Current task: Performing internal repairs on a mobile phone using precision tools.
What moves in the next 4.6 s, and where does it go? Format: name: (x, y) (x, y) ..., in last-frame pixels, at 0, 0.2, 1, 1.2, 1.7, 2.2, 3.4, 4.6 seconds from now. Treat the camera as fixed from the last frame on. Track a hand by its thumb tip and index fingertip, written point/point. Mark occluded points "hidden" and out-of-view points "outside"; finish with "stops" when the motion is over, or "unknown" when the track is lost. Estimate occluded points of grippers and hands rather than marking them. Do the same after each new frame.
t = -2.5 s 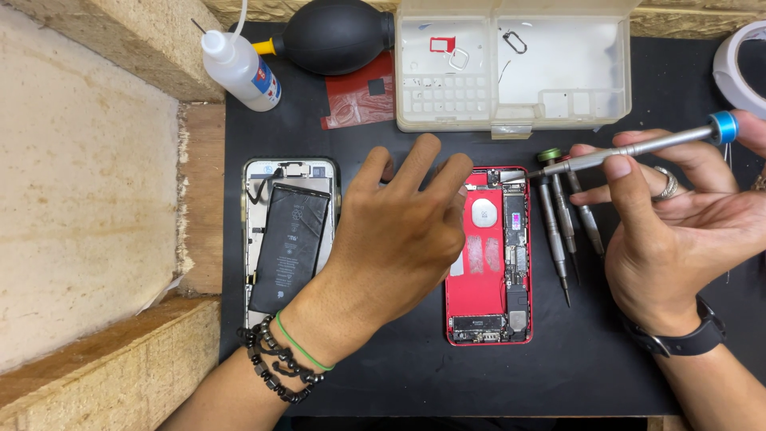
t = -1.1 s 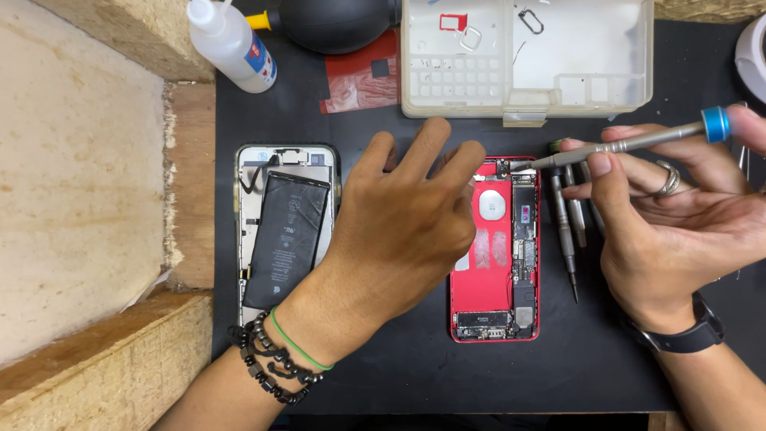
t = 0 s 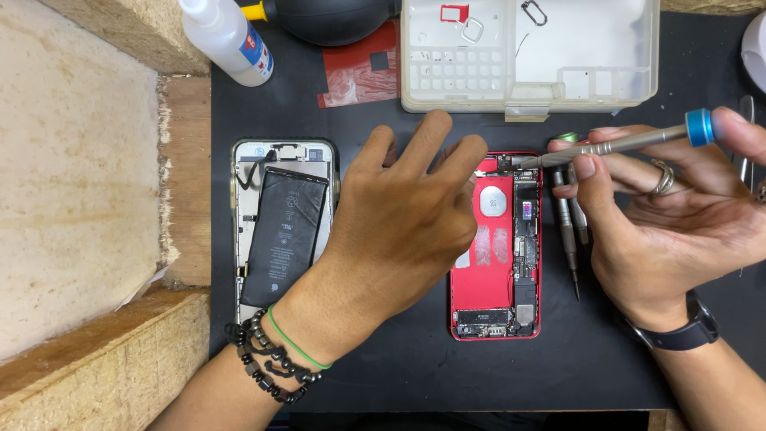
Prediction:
silver precision screwdriver with blue cap: (614, 146) (613, 146) (610, 150) (604, 158) (601, 159) (599, 157) (601, 157) (550, 152)
left hand: (428, 175)/(434, 226) (430, 174)/(433, 227) (429, 175)/(432, 226) (429, 175)/(435, 226) (450, 188)/(436, 217) (441, 226)/(430, 214) (449, 216)/(433, 207) (448, 212)/(426, 213)
right hand: (588, 145)/(712, 118) (587, 146)/(711, 119) (580, 147)/(714, 117) (584, 147)/(716, 121) (576, 150)/(629, 163) (569, 166)/(702, 154) (571, 163)/(706, 154) (534, 154)/(609, 119)

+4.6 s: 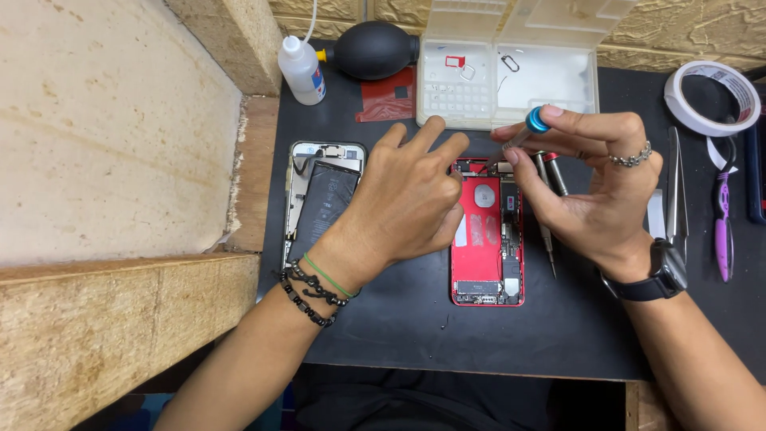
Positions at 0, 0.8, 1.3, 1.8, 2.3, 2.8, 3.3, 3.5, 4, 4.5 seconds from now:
silver precision screwdriver with blue cap: (517, 141) (521, 140) (518, 142) (520, 141) (518, 144) (521, 144) (646, 95) (725, 77) (676, 125) (677, 128)
left hand: (450, 199)/(434, 200) (448, 200)/(431, 202) (447, 199)/(430, 203) (447, 201)/(429, 202) (449, 198)/(430, 202) (447, 200)/(431, 201) (450, 192)/(433, 195) (449, 170)/(434, 174) (450, 132)/(422, 164) (451, 129)/(428, 161)
right hand: (508, 147)/(548, 115) (499, 155)/(558, 121) (499, 155)/(556, 124) (502, 154)/(557, 123) (503, 158)/(553, 128) (500, 154)/(555, 130) (623, 82)/(748, 56) (707, 63)/outside (677, 115)/(738, 98) (669, 131)/(742, 97)

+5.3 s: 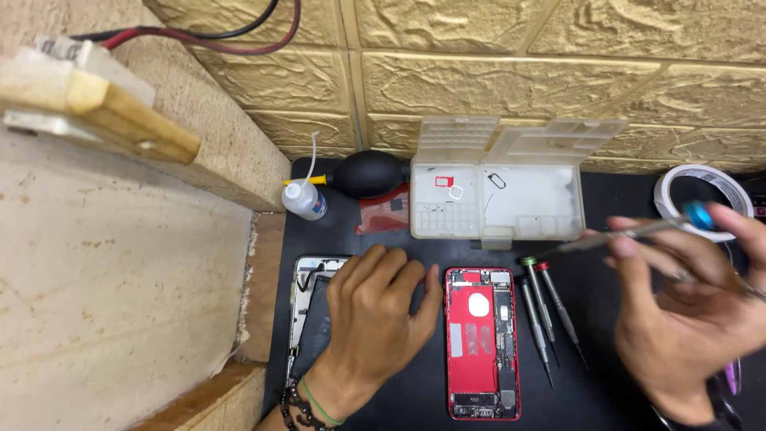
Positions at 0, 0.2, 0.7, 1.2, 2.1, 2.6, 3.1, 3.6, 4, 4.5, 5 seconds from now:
silver precision screwdriver with blue cap: (620, 235) (522, 188) (491, 179) (497, 179) (543, 270) (558, 279) (552, 275) (567, 277) (581, 305) stops
left hand: (430, 262)/(411, 295) (429, 257)/(410, 291) (432, 255)/(409, 289) (432, 255)/(409, 289) (427, 307)/(431, 308) (480, 335)/(476, 327) (480, 330)/(479, 323) (475, 324)/(473, 325) (470, 319)/(465, 323) stops
right hand: (623, 235)/(715, 212) (523, 196)/(591, 170) (491, 187)/(545, 163) (497, 186)/(555, 161) (542, 267)/(604, 258) (569, 281)/(622, 256) (563, 278)/(613, 251) (578, 278)/(642, 258) (576, 298)/(664, 302) (572, 297)/(660, 303) (573, 299)/(658, 306)

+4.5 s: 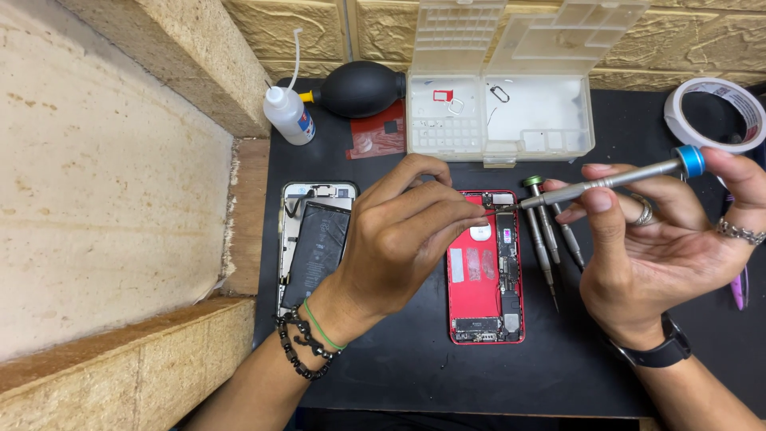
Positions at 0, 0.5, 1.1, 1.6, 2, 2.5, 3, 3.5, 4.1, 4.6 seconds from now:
silver precision screwdriver with blue cap: (604, 183) (604, 183) (604, 182) (605, 182) (604, 182) (571, 167) (532, 168) (529, 170) (526, 174) (516, 187)
left hand: (482, 206)/(479, 211) (484, 209)/(478, 209) (484, 206)/(482, 209) (484, 207)/(481, 209) (485, 210)/(480, 209) (430, 214)/(425, 222) (429, 218)/(424, 228) (435, 213)/(423, 226) (432, 216)/(424, 225) (430, 216)/(425, 227)
right hand: (596, 181)/(707, 161) (598, 182)/(706, 161) (598, 183)/(706, 163) (598, 181)/(704, 162) (597, 182)/(702, 164) (568, 165)/(651, 140) (530, 166)/(595, 142) (523, 169)/(592, 143) (519, 177)/(590, 151) (505, 188)/(572, 176)

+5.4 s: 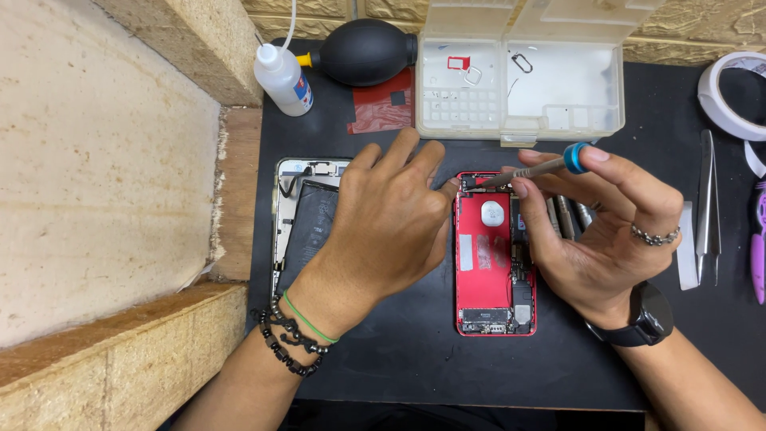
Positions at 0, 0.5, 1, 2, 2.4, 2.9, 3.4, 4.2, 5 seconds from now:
silver precision screwdriver with blue cap: (533, 171) (524, 169) (505, 169) (503, 171) (504, 166) (505, 170) (507, 174) (506, 176) (502, 171)
left hand: (440, 199)/(434, 206) (443, 195)/(434, 206) (452, 186)/(427, 210) stops
right hand: (518, 176)/(594, 161) (509, 179)/(580, 161) (489, 183)/(546, 153) (498, 180)/(544, 157) (499, 178)/(546, 150) (483, 181)/(548, 159) (486, 189)/(545, 165) (484, 190)/(547, 164) (487, 188)/(537, 161)

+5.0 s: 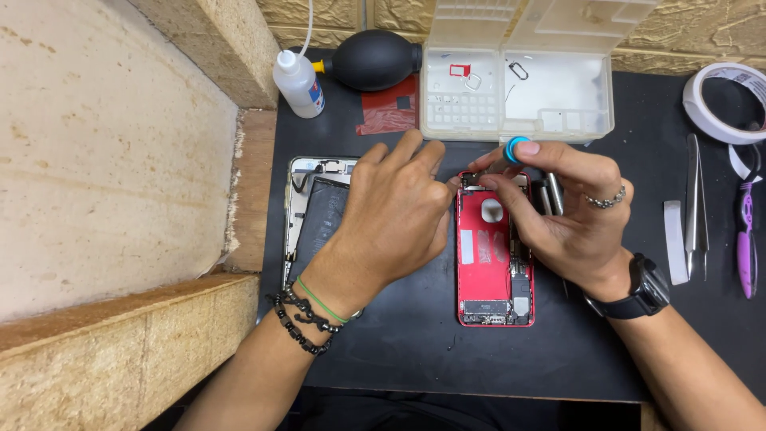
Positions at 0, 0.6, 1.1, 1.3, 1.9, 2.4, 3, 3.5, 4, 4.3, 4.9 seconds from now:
silver precision screwdriver with blue cap: (498, 164) (499, 165) (501, 163) (499, 164) (506, 165) (543, 148) (706, 115) (708, 158) (695, 152) (692, 152) (681, 156)
left hand: (454, 185)/(428, 199) (450, 189)/(429, 201) (453, 185)/(429, 198) (451, 186)/(430, 199) (452, 187)/(428, 200) (453, 184)/(430, 199) (447, 205)/(437, 211) (454, 190)/(470, 174) (412, 115)/(400, 142) (412, 123)/(392, 165) (415, 126)/(392, 156)
right hand: (485, 181)/(529, 153) (483, 181)/(534, 157) (486, 178)/(528, 150) (490, 177)/(524, 147) (483, 177)/(537, 151) (522, 152)/(598, 128) (680, 104)/outside (703, 147)/outside (689, 141)/outside (684, 140)/outside (672, 146)/outside

